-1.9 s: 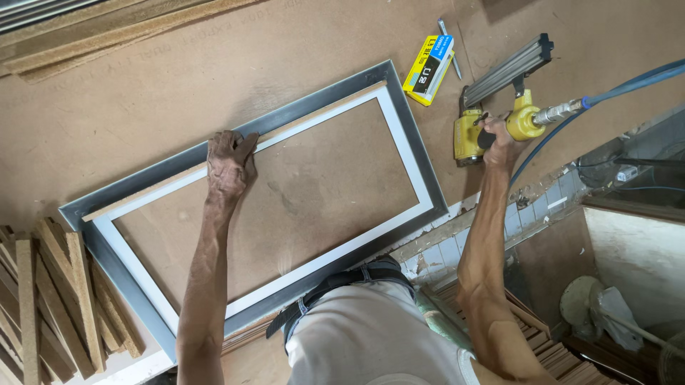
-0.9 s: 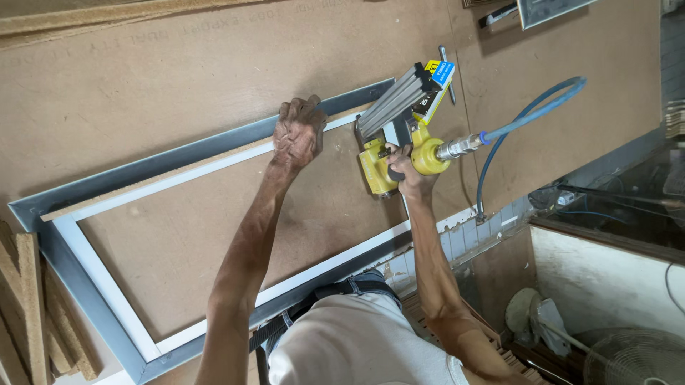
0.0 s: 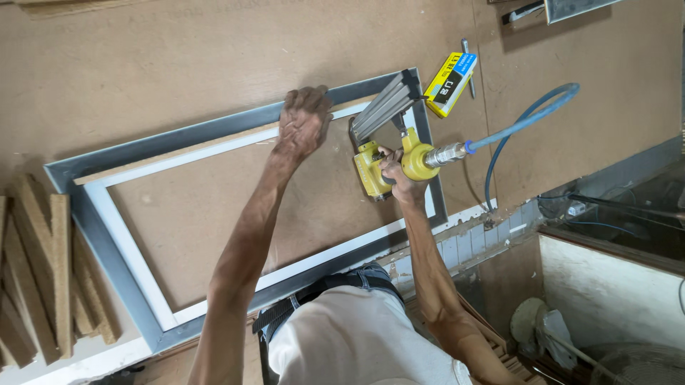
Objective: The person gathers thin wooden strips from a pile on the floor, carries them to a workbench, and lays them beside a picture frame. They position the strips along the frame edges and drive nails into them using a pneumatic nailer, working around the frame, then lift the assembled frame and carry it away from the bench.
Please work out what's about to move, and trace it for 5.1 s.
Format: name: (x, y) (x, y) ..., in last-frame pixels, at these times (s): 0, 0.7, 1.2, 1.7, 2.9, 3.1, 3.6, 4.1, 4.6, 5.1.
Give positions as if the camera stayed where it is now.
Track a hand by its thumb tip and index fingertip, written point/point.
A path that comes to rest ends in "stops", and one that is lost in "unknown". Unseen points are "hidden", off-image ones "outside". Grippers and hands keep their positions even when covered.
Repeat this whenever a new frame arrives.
yellow pneumatic nailer: (392, 148) (344, 145) (308, 154) (247, 155) (292, 121) (277, 122) (276, 115) (266, 94) (158, 77) (162, 76)
long thin wooden strip: (241, 137) (265, 122) (253, 114) (253, 103) (249, 71) stops
short thin wooden strip: hidden hidden hidden hidden hidden (130, 191) (133, 176) (140, 160) (140, 165) (149, 165)
left hand: (328, 117)/(327, 101) (274, 125)/(274, 118) (216, 129)/(215, 120) (174, 134)/(181, 124) (64, 231)/(49, 225) (129, 211)/(124, 205) (143, 195)/(130, 184) (149, 182)/(140, 177) (149, 182)/(144, 181) (158, 183)/(155, 184)
right hand: (389, 165)/(395, 163) (342, 164)/(348, 159) (308, 172)/(314, 163) (248, 173)/(254, 164) (297, 136)/(300, 120) (284, 139)/(288, 131) (283, 132)/(284, 128) (282, 113)/(284, 111) (191, 95)/(197, 90) (194, 92)/(200, 88)

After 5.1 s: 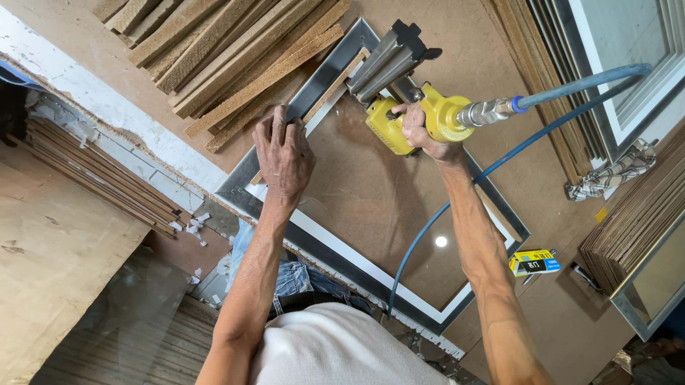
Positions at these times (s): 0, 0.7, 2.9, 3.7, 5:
yellow pneumatic nailer: (409, 102) (354, 164) outside (449, 366) (477, 346)
gray and white picture frame: (377, 184) (377, 184) (545, 366) (375, 215) (414, 251)
long thin wooden strip: (449, 158) (449, 158) outside (311, 273) (348, 301)
short thin wooden strip: (310, 113) (312, 114) outside (427, 297) (448, 301)
left hand: (299, 129)/(296, 126) (286, 157)/(274, 146) (585, 344)/(599, 339) (466, 288)/(485, 273) (482, 93)/(502, 91)
right hand: (409, 130)/(417, 134) (356, 189)/(367, 192) (463, 381)/(481, 384) (439, 367)/(451, 372) (476, 349)/(485, 353)

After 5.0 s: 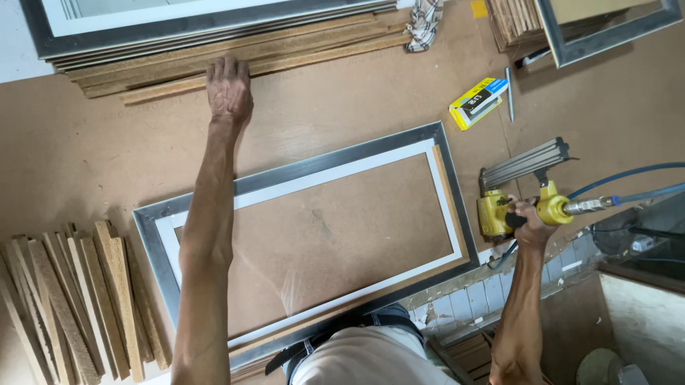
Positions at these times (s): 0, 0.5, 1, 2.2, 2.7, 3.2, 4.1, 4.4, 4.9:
yellow pneumatic nailer: (522, 198) (519, 194) (519, 196) (521, 208) (522, 198) (518, 200) (448, 187) stops
long thin wooden strip: (268, 70) (277, 106) (274, 159) (307, 177) (308, 173) (299, 186) (292, 190) stops
left hand: (242, 76)/(247, 57) (278, 106)/(277, 94) (261, 168)/(258, 163) (291, 184)/(291, 177) (291, 178)/(296, 172) (347, 178)/(344, 164) (372, 166)/(371, 162) stops
right hand: (523, 201)/(535, 195) (520, 197)/(528, 192) (517, 201)/(525, 197) (524, 196)/(531, 193) (523, 195)/(544, 178) (515, 212)/(531, 199) (446, 203)/(453, 201) (445, 200)/(449, 200) (445, 207)/(452, 210)

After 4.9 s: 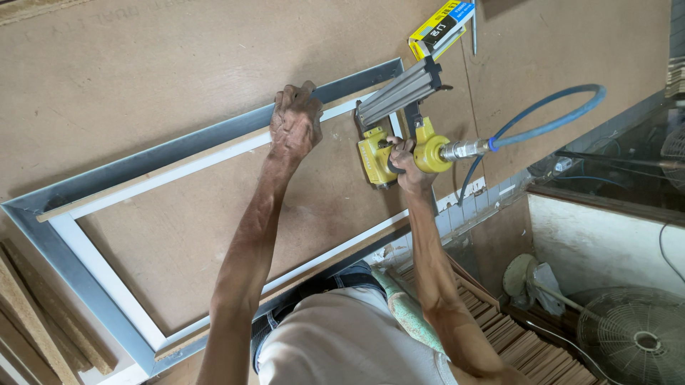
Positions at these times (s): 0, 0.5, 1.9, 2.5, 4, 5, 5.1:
yellow pneumatic nailer: (401, 137) (332, 154) (218, 189) (233, 194) (223, 201) (268, 161) (259, 166)
long thin wooden strip: (219, 151) (221, 144) (216, 137) (223, 135) (228, 132) (214, 123) (214, 123)
short thin wooden strip: hidden hidden (12, 291) (12, 291) (12, 291) (33, 287) (71, 283)
left hand: (320, 113)/(319, 107) (243, 135)/(242, 128) (138, 164)/(137, 149) (150, 166)/(149, 151) (171, 167)/(154, 153) (73, 273)/(64, 274) (92, 267)/(85, 267)
right hand: (399, 155)/(406, 158) (333, 176)/(337, 174) (223, 206)/(226, 201) (238, 214)/(242, 210) (229, 222)/(230, 216) (279, 176)/(278, 163) (266, 181)/(270, 179)

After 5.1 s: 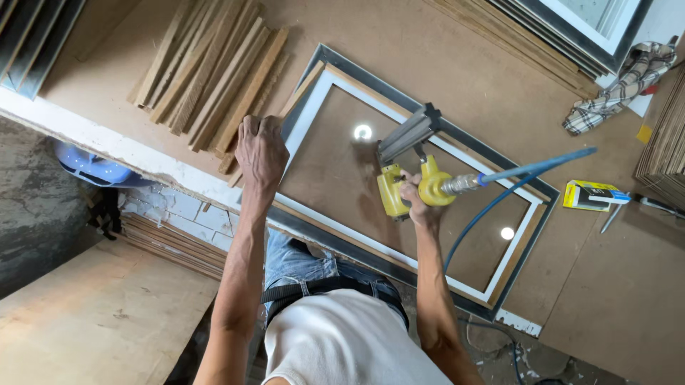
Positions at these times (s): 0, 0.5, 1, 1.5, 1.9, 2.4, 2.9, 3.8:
yellow pneumatic nailer: (413, 173) (407, 166) (395, 132) (364, 89) (364, 89) (346, 133) (320, 152) (488, 229)
gray and white picture frame: (400, 187) (400, 187) (400, 187) (400, 187) (400, 187) (400, 187) (400, 187) (394, 163)
short thin wooden strip: (278, 120) (294, 123) (300, 126) (301, 127) (300, 128) (301, 128) (297, 123) (302, 112)
left hand: (277, 127)/(274, 123) (293, 127)/(293, 116) (300, 130)/(297, 124) (303, 132)/(298, 129) (303, 132)/(298, 130) (294, 155)/(287, 140) (290, 166)/(276, 157) (284, 158)/(267, 134)
right hand: (405, 186)/(410, 187) (400, 183)/(405, 185) (398, 156)/(406, 156) (384, 121)/(388, 120) (383, 121)/(388, 120) (367, 159)/(373, 159) (346, 171)/(352, 173) (494, 246)/(500, 237)

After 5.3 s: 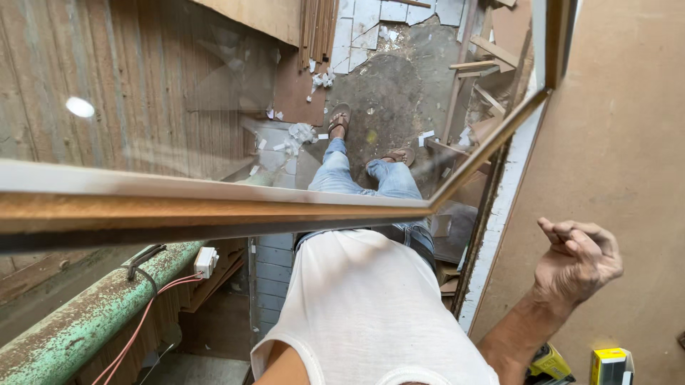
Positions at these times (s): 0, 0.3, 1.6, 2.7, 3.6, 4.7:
yellow pneumatic nailer: (548, 364) (548, 364) (548, 364) (548, 364) (548, 364) outside
gray and white picture frame: (268, 107) (196, 88) (277, 96) hidden hidden hidden
gray and white picture frame: outside outside outside outside (609, 220) (588, 199)
left hand: (398, 346)/(373, 274) (177, 115)/(128, 97) (276, 89)/(262, 89) outside (602, 43)/(631, 8) outside
right hand: (578, 236)/(581, 227) (514, 159)/(511, 158) (493, 217)/(500, 209) outside (487, 338)/(488, 345) outside

